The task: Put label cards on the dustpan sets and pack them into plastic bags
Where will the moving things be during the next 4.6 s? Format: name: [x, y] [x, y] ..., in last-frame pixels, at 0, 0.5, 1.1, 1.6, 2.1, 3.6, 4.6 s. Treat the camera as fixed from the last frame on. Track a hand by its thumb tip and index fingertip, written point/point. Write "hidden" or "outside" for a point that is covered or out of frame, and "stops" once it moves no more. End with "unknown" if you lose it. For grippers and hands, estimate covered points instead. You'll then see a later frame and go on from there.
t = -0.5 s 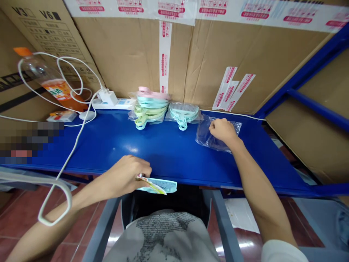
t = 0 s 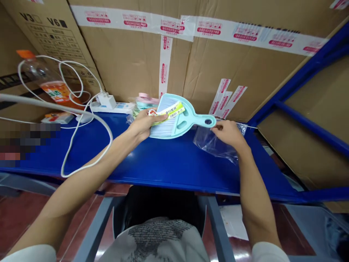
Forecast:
light blue dustpan and brush set: [176, 119] [181, 125] [179, 125] [179, 126] [178, 122] [180, 122] [181, 126]
yellow and white label card: [168, 112] [176, 121] [174, 121] [174, 122] [175, 122] [169, 125] [172, 127]
clear plastic bag: [217, 141] [213, 137] [205, 138] [201, 143] [197, 135] [195, 134] [194, 131]
left hand: [175, 118]/[167, 113] [180, 125]/[168, 115] [175, 125]/[172, 114] [176, 126]/[170, 117] [175, 121]/[167, 119] [174, 122]/[174, 107] [177, 126]/[175, 110]
right hand: [216, 129]/[212, 132] [211, 125]/[205, 122] [213, 117]/[217, 102] [212, 125]/[215, 116] [201, 121]/[200, 118] [201, 123]/[202, 119] [202, 121]/[199, 114]

